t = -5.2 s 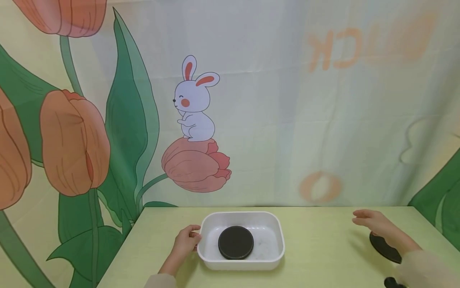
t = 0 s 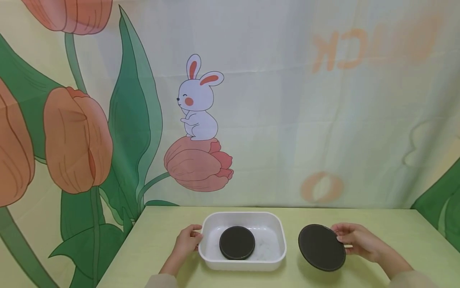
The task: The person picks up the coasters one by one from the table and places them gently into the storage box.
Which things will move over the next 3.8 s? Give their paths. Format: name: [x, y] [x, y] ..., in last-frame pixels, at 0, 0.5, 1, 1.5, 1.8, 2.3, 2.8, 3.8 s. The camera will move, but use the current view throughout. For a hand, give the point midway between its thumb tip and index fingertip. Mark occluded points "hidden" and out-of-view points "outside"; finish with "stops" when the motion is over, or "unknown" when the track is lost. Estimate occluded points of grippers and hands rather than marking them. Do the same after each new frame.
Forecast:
round black coaster: [322, 247] [295, 239] [266, 234] [249, 233] [242, 234] [238, 239] stops
right hand: [325, 228] [300, 221] [275, 218] [259, 218] [254, 220] [250, 224] [252, 228] unknown

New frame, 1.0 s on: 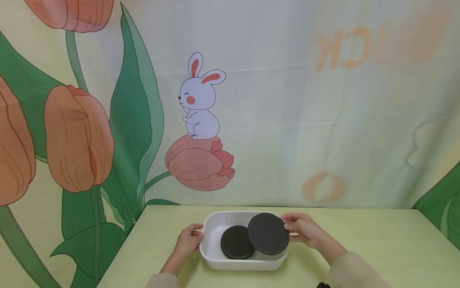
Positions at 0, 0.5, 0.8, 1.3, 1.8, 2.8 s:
round black coaster: [268, 234] [250, 233] [243, 234] [239, 238] stops
right hand: [277, 218] [261, 218] [255, 219] [251, 224] [253, 227] unknown

